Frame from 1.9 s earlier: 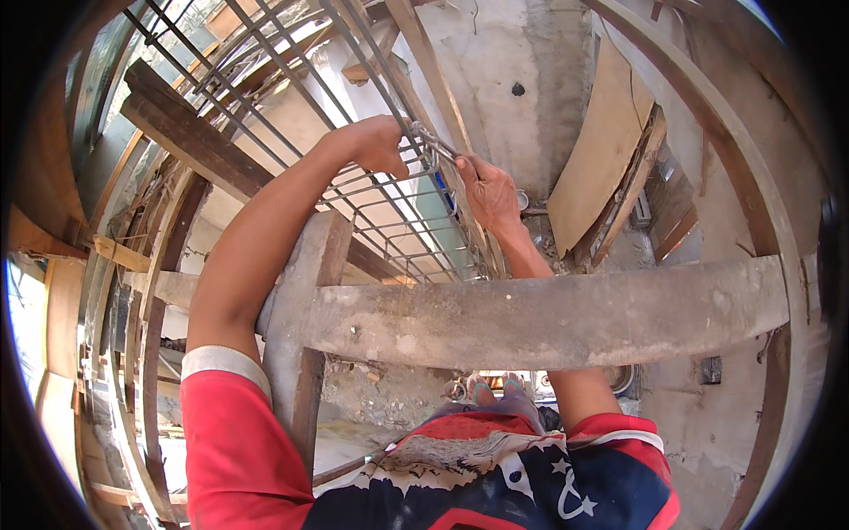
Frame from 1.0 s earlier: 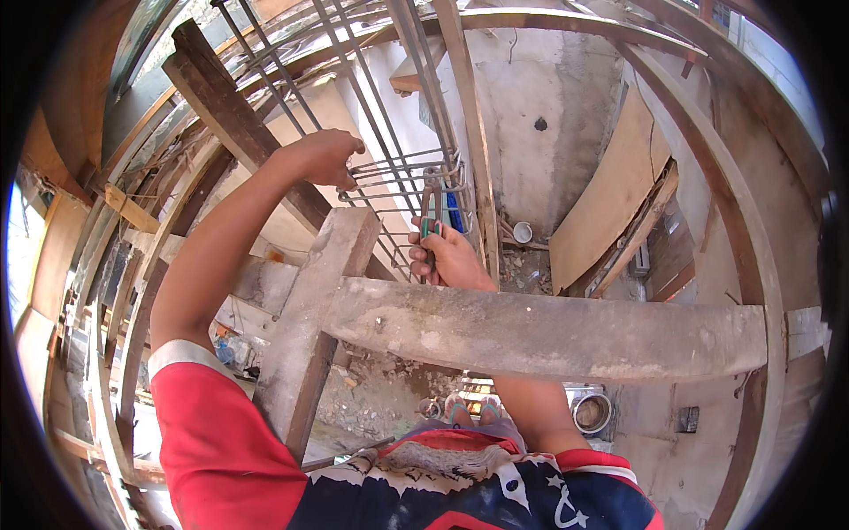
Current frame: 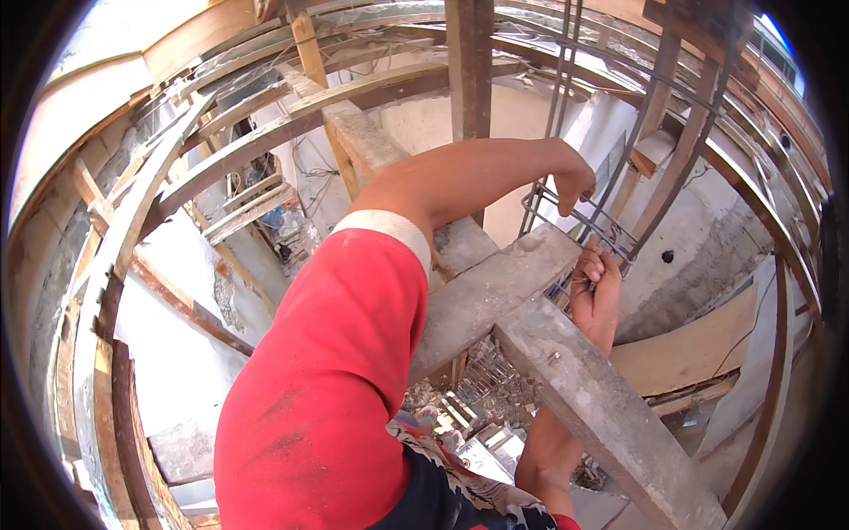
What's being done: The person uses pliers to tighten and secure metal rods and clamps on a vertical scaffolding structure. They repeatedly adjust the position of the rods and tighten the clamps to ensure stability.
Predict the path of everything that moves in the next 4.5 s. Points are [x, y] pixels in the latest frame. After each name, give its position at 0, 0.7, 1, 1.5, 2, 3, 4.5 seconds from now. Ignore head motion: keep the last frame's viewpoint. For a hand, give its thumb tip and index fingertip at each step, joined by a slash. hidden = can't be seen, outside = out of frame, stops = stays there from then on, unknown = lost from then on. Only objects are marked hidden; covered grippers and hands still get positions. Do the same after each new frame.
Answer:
long-handled pincer pliers: [592, 238] [595, 208] [622, 186] [609, 227] [660, 273] [657, 253] [549, 492]
rectangular rebar stirrup: [592, 212] [606, 188] [616, 157] [619, 160] [622, 158] [625, 157] [616, 153]
left hand: [558, 212]/[581, 200] [558, 174]/[587, 155] [575, 154]/[596, 130] [579, 150]/[596, 127] [579, 145]/[597, 126] [575, 145]/[591, 119] [568, 157]/[596, 131]
right hand: [583, 254]/[581, 246] [596, 211]/[593, 202] [611, 194]/[606, 180] [574, 269]/[565, 271] [618, 273]/[617, 275] [616, 258]/[615, 258] [546, 462]/[546, 456]

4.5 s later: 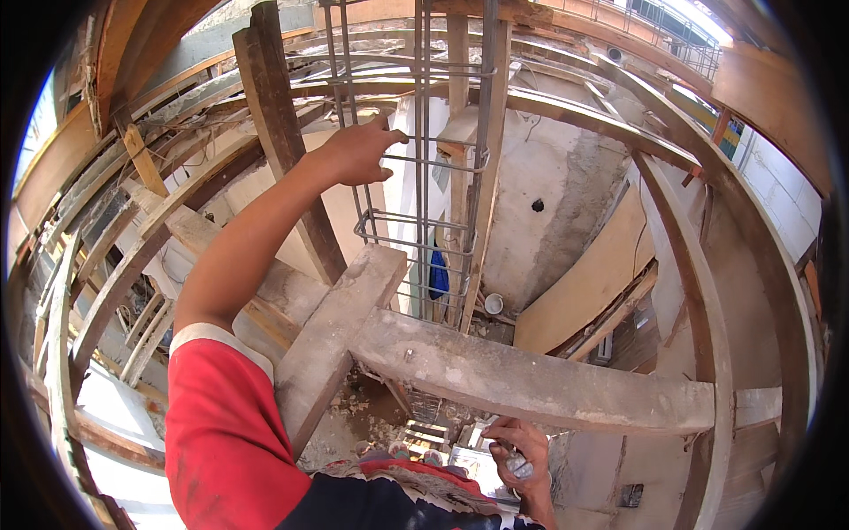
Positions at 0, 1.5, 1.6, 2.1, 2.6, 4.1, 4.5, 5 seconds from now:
long-handled pincer pliers: [515, 460] [645, 368] [638, 377] [633, 373] [636, 368] [631, 417] stops
left hand: [385, 174]/[403, 139] [236, 261]/[233, 258] [230, 256]/[225, 255] [299, 280]/[298, 281] [362, 223]/[363, 227] [351, 216]/[352, 208] [361, 179]/[364, 171] [367, 184]/[366, 177]
right hand: [493, 437]/[491, 432] [631, 388]/[642, 353] [627, 393]/[645, 361] [624, 409]/[670, 358] outside [365, 235]/[372, 219] [357, 233]/[362, 227] [352, 237]/[357, 236]

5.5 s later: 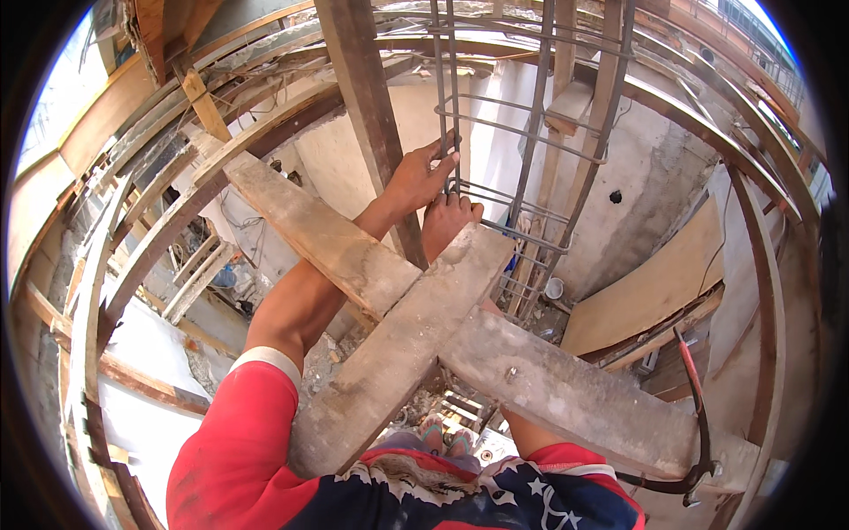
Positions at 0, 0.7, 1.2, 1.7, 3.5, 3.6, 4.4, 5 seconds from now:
rebar stirrup with open hooked ends: [509, 216] [514, 209] [515, 195] [517, 188] [519, 195] stops
left hand: [456, 157]/[455, 141] [444, 187]/[443, 187] [456, 182]/[458, 165] [465, 161]/[467, 154] [451, 181]/[455, 156] stops
right hand: [435, 212]/[438, 211] [474, 190]/[477, 184] [480, 175]/[483, 175] [488, 160]/[495, 155] [522, 186]/[521, 185] [523, 186]/[522, 185] [504, 180]/[509, 189] [541, 178]/[542, 188]

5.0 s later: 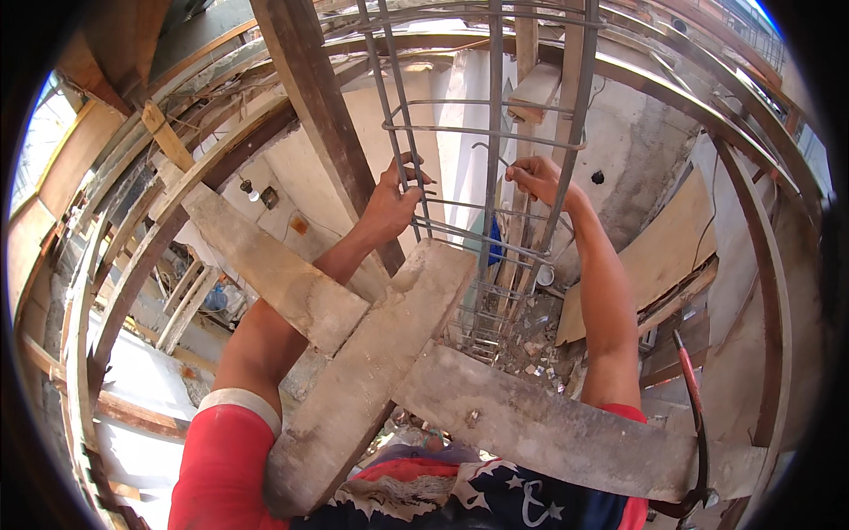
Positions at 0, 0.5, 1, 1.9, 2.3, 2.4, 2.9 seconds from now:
left hand: [416, 189]/[418, 159] [417, 187]/[421, 157] [414, 183]/[416, 155] [421, 186]/[419, 161] [423, 196]/[409, 183] [419, 201]/[403, 188] [405, 212]/[400, 213]
right hand: [511, 170]/[513, 180] [498, 170]/[497, 182] [505, 151]/[511, 170] [586, 234]/[578, 244] [564, 236]/[550, 248] [557, 232]/[543, 246] [556, 230]/[551, 235]

